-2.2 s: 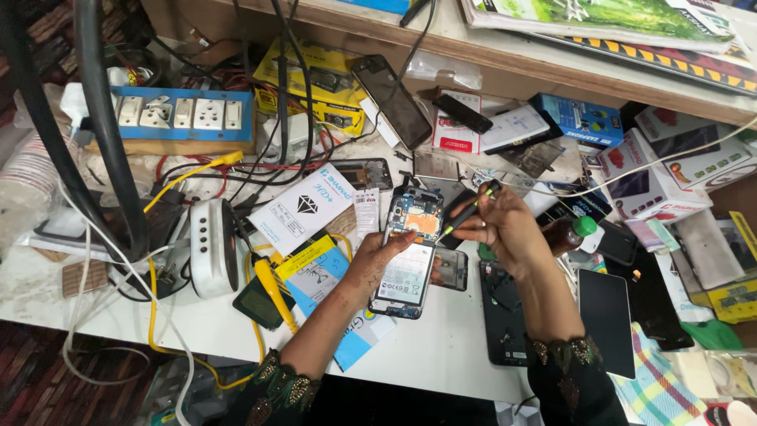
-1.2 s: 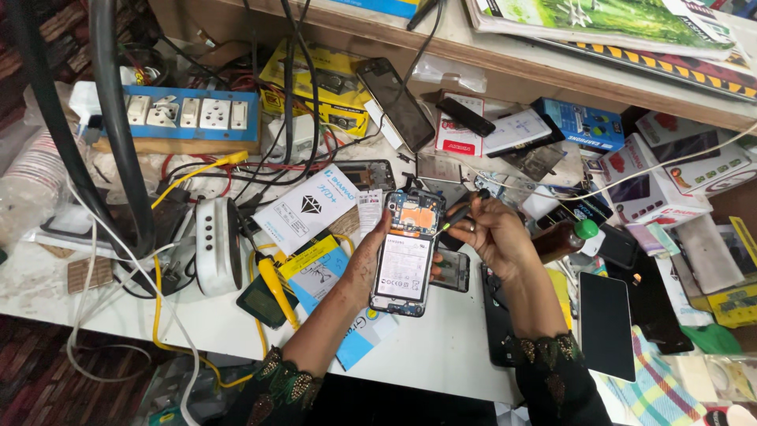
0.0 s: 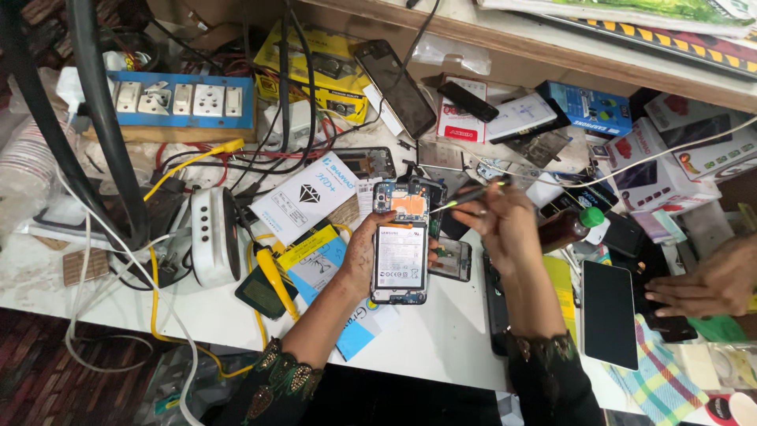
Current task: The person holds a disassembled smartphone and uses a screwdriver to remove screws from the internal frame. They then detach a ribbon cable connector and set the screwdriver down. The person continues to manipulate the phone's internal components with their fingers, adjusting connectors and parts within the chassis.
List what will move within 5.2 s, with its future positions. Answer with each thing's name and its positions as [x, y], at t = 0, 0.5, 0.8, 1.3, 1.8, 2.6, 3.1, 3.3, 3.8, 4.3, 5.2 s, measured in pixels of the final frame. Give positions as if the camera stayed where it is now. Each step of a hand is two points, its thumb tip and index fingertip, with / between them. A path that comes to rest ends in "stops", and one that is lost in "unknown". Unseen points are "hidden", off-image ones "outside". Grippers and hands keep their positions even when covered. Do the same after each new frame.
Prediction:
opened smartphone chassis: [401, 243] [396, 238] [399, 239] [401, 242] [393, 235] [397, 238] [399, 241] [401, 243] [410, 248] stops
white-labelled phone battery: [400, 258] [397, 253] [399, 258] [399, 262] [405, 282] [510, 284] [469, 299] [451, 268] [431, 269] stops
green and black screwdriver: [464, 198] [446, 272] [448, 282] [451, 305] [451, 305] [451, 305] hidden hidden hidden hidden hidden
left hand: [389, 211]/[425, 226] [383, 209]/[420, 226] [390, 216]/[412, 221] [388, 206]/[420, 220] [364, 192]/[409, 210] [365, 195]/[414, 211] [365, 200]/[416, 216] [364, 205]/[418, 219] [383, 230]/[421, 224] [389, 238]/[427, 227] [395, 240]/[429, 227]
right hand: [495, 192]/[491, 188] [438, 272]/[455, 253] [418, 247]/[418, 216] [408, 261]/[425, 231] [431, 283]/[440, 283] [514, 273]/[514, 251] [497, 274]/[461, 264] [458, 274]/[472, 253] [398, 272]/[433, 239] stops

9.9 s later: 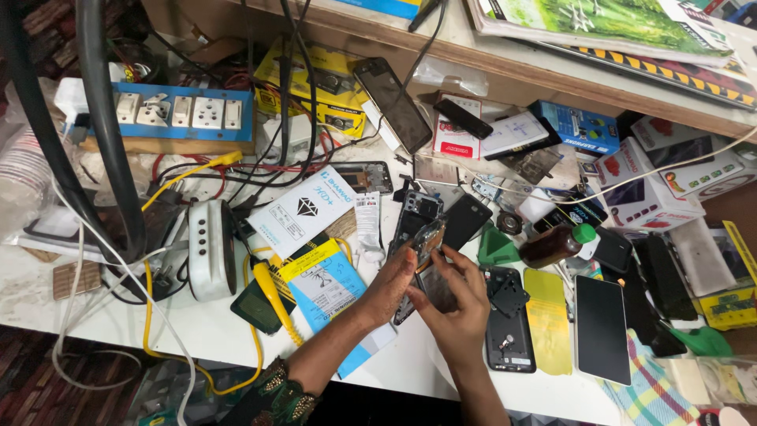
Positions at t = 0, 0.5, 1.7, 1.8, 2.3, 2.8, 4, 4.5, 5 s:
opened smartphone chassis: [419, 264] [417, 267] [417, 266] [419, 265] [418, 265] [417, 262] [401, 250] [402, 251] [401, 257]
white-labelled phone battery: [434, 286] [434, 285] [430, 278] [430, 276] [426, 274] [421, 268] [406, 256] [405, 259] [404, 267]
left hand: [408, 255]/[435, 235] [402, 249]/[429, 242] [395, 241]/[426, 237] [393, 239]/[428, 238] [389, 236]/[419, 233] [387, 227]/[423, 234] [358, 212]/[408, 211] [359, 211]/[415, 215] [416, 264]/[428, 235]
right hand: [407, 293]/[435, 255] [407, 293]/[431, 256] [402, 284]/[433, 252] [401, 284]/[440, 253] [394, 279]/[440, 247] [392, 273]/[454, 238] [439, 286]/[445, 266] [434, 285]/[440, 268] [429, 287]/[449, 271]

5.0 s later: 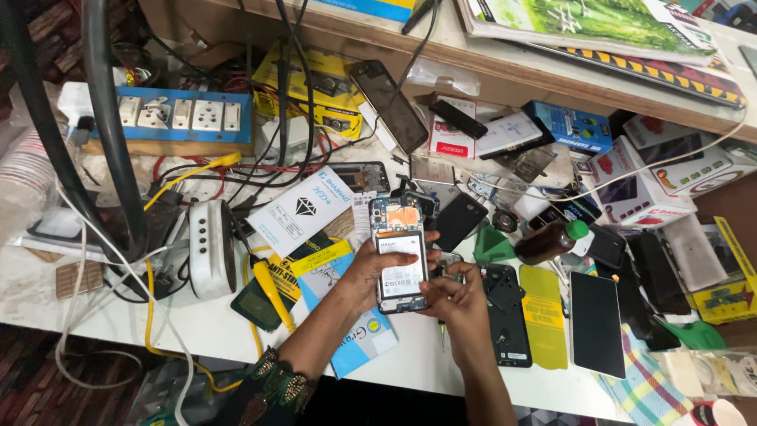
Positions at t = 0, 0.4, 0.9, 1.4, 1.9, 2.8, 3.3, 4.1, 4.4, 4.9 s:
opened smartphone chassis: [399, 256] [409, 262] [413, 265] [415, 266] [416, 267] [416, 271] [416, 271] [416, 266] [416, 266] [401, 251]
white-labelled phone battery: [401, 265] [409, 276] [412, 279] [412, 280] [414, 281] [414, 285] [414, 285] [414, 282] [414, 283] [402, 263]
left hand: [413, 262]/[425, 234] [425, 271]/[436, 246] [426, 277]/[430, 250] [426, 278]/[430, 250] [430, 279]/[434, 250] [429, 284]/[439, 253] [430, 284]/[440, 252] [429, 277]/[435, 252] [428, 276]/[434, 249] [415, 257]/[424, 229]
right hand: [427, 286]/[447, 270] [442, 249]/[434, 241] [439, 251]/[435, 249] [440, 251]/[435, 249] [442, 252]/[438, 251] [441, 259]/[463, 215] [435, 252]/[461, 207] [431, 242]/[463, 208] [429, 239]/[463, 204] [453, 274]/[463, 255]

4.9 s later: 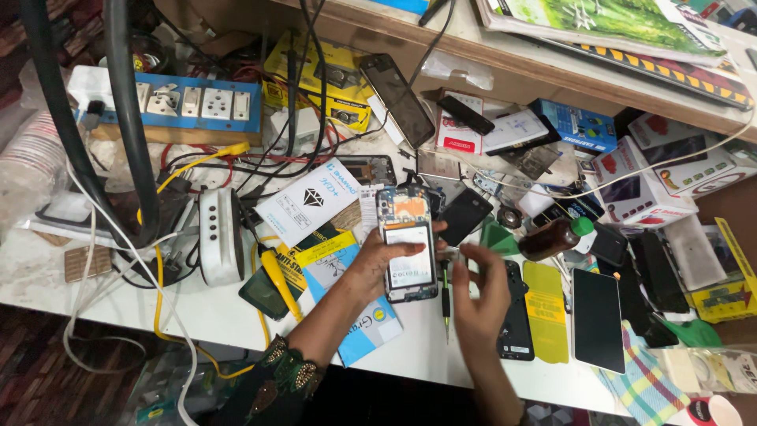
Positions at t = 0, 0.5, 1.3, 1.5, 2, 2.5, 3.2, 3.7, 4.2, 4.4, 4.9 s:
opened smartphone chassis: [407, 244] [401, 242] [400, 242] [402, 241] [403, 240] [404, 241] [403, 237] [391, 234] [398, 236] stops
white-labelled phone battery: [408, 256] [403, 251] [402, 251] [404, 251] [405, 250] [406, 251] [405, 244] [392, 242] [399, 245] stops
left hand: [422, 250]/[431, 222] [416, 246]/[426, 218] [417, 245]/[425, 218] [416, 244]/[426, 218] [401, 216]/[421, 215] [404, 217]/[422, 214] [369, 200]/[424, 207] [351, 199]/[406, 198] [367, 198]/[420, 203] [372, 198]/[422, 205] [375, 200]/[420, 205]
right hand: [458, 268]/[469, 249] [387, 310]/[396, 286] [400, 298]/[400, 277] [398, 299]/[396, 276] [397, 302]/[396, 278] [396, 303]/[396, 280] [402, 296]/[396, 272] [431, 308]/[434, 304] [464, 327]/[485, 340] [450, 332]/[481, 341] [445, 337]/[477, 348]

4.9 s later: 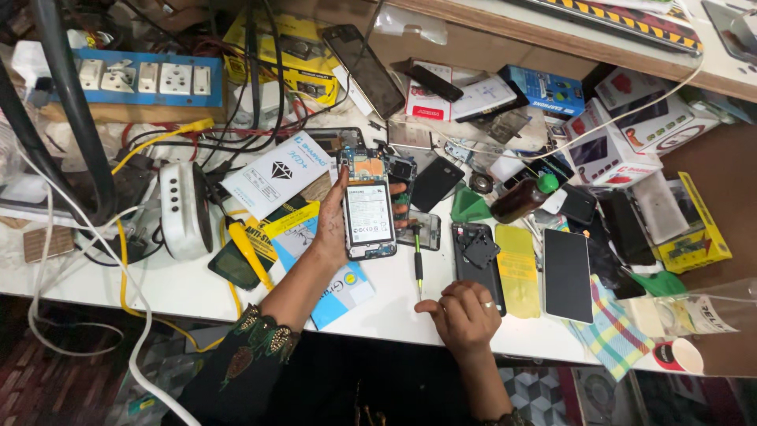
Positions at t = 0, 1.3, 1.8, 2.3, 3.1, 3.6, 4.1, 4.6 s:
small black plastic phone part: [480, 251] [482, 251] [487, 275] [481, 245] [504, 235] [489, 235] [448, 254] [428, 250]
right hand: [414, 298]/[445, 306] [475, 267]/[497, 229] [477, 290]/[490, 264] [489, 256]/[486, 237] [507, 248]/[499, 232] [497, 246]/[486, 233] [457, 257]/[449, 241] [438, 261]/[446, 248]

